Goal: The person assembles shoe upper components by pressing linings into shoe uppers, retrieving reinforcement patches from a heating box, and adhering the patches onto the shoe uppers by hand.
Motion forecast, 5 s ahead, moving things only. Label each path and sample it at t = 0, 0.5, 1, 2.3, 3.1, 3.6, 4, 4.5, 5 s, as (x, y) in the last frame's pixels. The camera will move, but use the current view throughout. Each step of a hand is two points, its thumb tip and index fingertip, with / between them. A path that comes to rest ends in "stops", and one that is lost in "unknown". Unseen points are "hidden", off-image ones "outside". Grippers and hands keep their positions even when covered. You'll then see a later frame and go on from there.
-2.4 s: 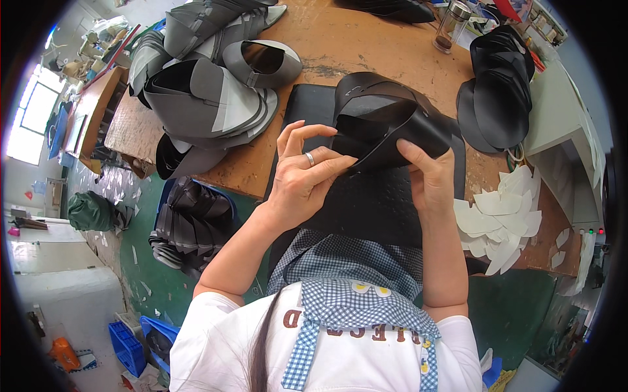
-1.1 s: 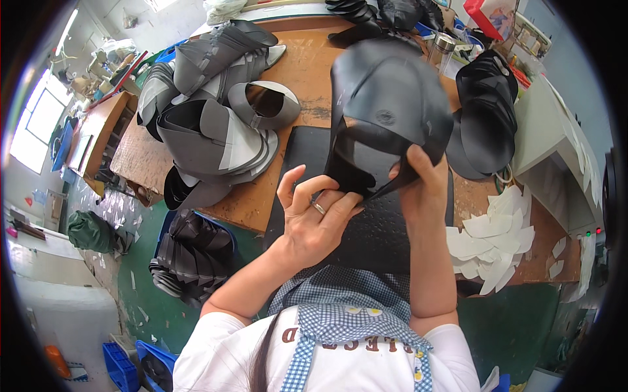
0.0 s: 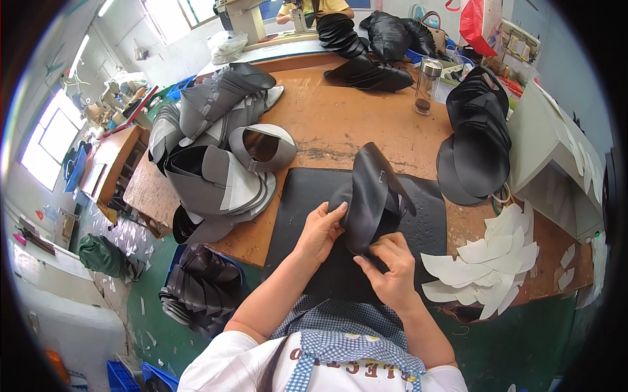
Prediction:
black leather shoe upper with lining: (375, 201) (360, 201) (352, 205) (321, 210) (329, 220) (326, 206) (325, 214) (325, 213) (331, 207)
left hand: (339, 202)/(345, 205) (337, 211)/(341, 208) (335, 230)/(342, 216) (336, 252)/(343, 226) (340, 239)/(343, 214) (323, 245)/(334, 222) (327, 234)/(329, 224) (278, 202)/(333, 203) (292, 197)/(343, 201)
right hand: (360, 259)/(369, 253) (350, 263)/(359, 251) (348, 266)/(359, 252) (340, 268)/(352, 254) (341, 277)/(351, 262) (348, 264)/(360, 253) (344, 261)/(351, 251) (346, 255)/(354, 236) (348, 258)/(357, 246)

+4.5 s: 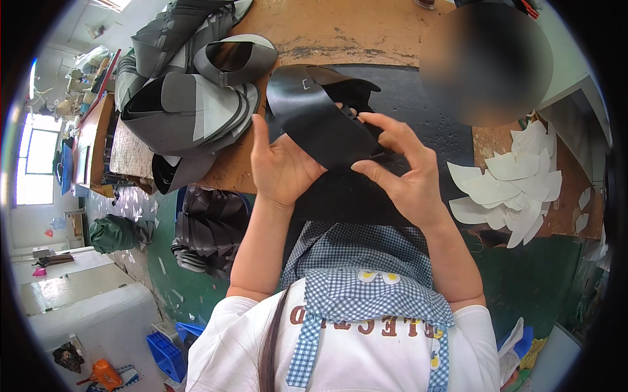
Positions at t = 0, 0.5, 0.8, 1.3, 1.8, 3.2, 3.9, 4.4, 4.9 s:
black leather shoe upper with lining: (322, 116) (329, 108) (329, 105) (330, 104) (329, 102) (328, 112) (334, 99) (361, 75) (383, 115)
left hand: (260, 113)/(331, 103) (277, 104)/(344, 100) (304, 124)/(334, 118) (335, 130)/(338, 115) (356, 142)/(350, 127) (299, 129)/(317, 124) (352, 146)/(328, 121) (331, 171)/(340, 158) (322, 193)/(329, 181)
right hand: (357, 169)/(364, 143) (359, 172)/(370, 156) (361, 163)/(379, 131) (365, 161)/(371, 150) (363, 153)/(370, 133) (366, 160)/(374, 167) (365, 147)/(365, 159) (391, 164)/(382, 153) (346, 192)/(352, 149)

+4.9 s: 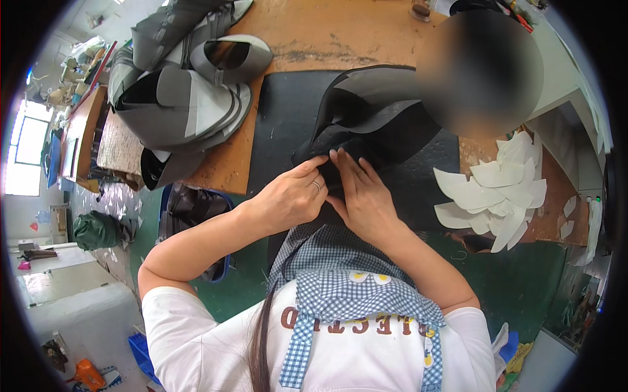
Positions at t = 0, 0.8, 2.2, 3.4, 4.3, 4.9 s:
black leather shoe upper with lining: (371, 120) (359, 171) (343, 139) (350, 142) (344, 153) (345, 158)
left hand: (309, 194)/(316, 182) (382, 146)/(377, 133) (358, 203)/(338, 145) (318, 166)/(316, 122) (304, 200)/(307, 167) (320, 214)/(338, 175)
right hand: (332, 194)/(340, 152) (385, 96)/(375, 120) (354, 198)/(352, 167) (344, 177)/(334, 151) (349, 172)/(352, 156) (369, 187)/(370, 172)

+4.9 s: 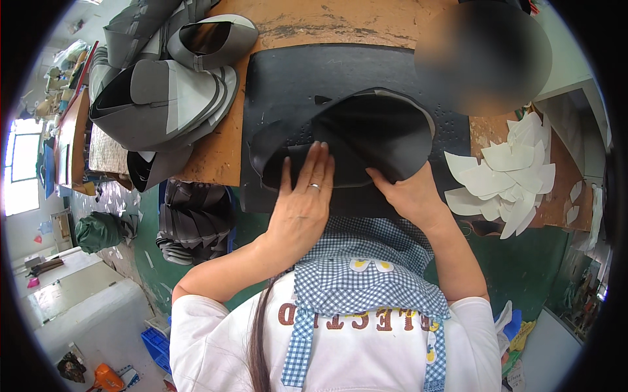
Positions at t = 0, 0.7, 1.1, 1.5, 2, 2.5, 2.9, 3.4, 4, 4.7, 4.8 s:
black leather shoe upper with lining: (345, 140) (344, 142) (341, 135) (345, 191) (343, 180) (332, 98) (342, 106) (342, 100) (333, 107) (345, 96) (343, 108)
left hand: (321, 202)/(338, 159) (335, 231)/(325, 165) (344, 232)/(349, 162) (330, 151)/(339, 121) (324, 216)/(334, 193) (262, 108)/(275, 114) (333, 141)/(331, 142) (373, 182)/(355, 112) (305, 126)/(295, 128) (328, 152)/(318, 151) (351, 202)/(346, 171)
right hand: (372, 171)/(374, 155) (376, 155)/(383, 143) (381, 155)/(383, 139) (369, 174)/(353, 145) (356, 187)/(334, 154) (383, 162)/(386, 158) (346, 171)/(364, 132) (402, 100)/(416, 87) (357, 170)/(374, 120) (338, 142)/(345, 107) (363, 150)/(349, 126)

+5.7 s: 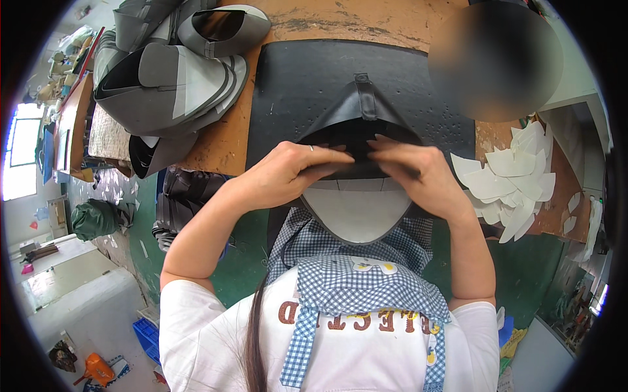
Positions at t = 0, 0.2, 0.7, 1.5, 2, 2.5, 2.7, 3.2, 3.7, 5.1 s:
black leather shoe upper with lining: (359, 157) (358, 161) (358, 160) (371, 115) (374, 111) (373, 107) (377, 109) (363, 104) (351, 113) (352, 136)
left hand: (321, 175)/(339, 152) (309, 193)/(344, 180) (300, 199)/(329, 184) (318, 111)/(297, 105) (334, 149)/(320, 152) (348, 167)/(343, 171) (343, 164)/(336, 170) (322, 101)/(290, 96) (296, 102)/(281, 112) (286, 87)/(285, 80)
right hand: (389, 165)/(385, 156) (394, 198)/(363, 173) (406, 201)/(368, 198) (338, 166)/(350, 113) (352, 176)/(355, 129) (372, 165)/(370, 155) (399, 125)/(398, 115) (345, 150)/(347, 110) (323, 197)/(307, 154) (364, 163)/(395, 124)

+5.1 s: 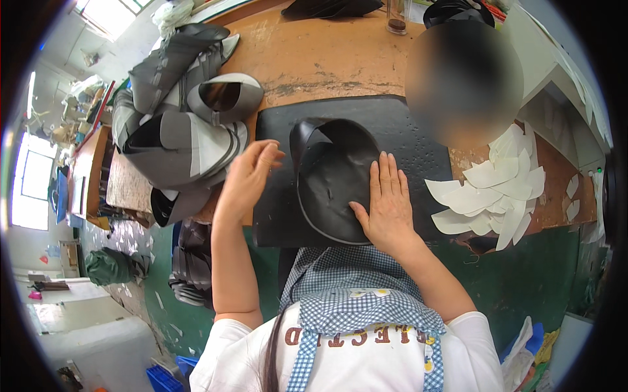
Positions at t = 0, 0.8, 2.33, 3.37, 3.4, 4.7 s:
black leather shoe upper with lining: (339, 180) (332, 181) (366, 148) (358, 199) stops
left hand: (277, 144)/(278, 139) (283, 136)/(294, 135) (322, 175)/(318, 156) (357, 192)/(355, 179) (358, 192)/(356, 180) (360, 213)/(362, 206)
right hand: (353, 202)/(375, 163) (358, 226)/(340, 201) (367, 200)/(367, 173) (377, 177)/(371, 183) (376, 178)/(371, 184) (362, 181)/(371, 187)

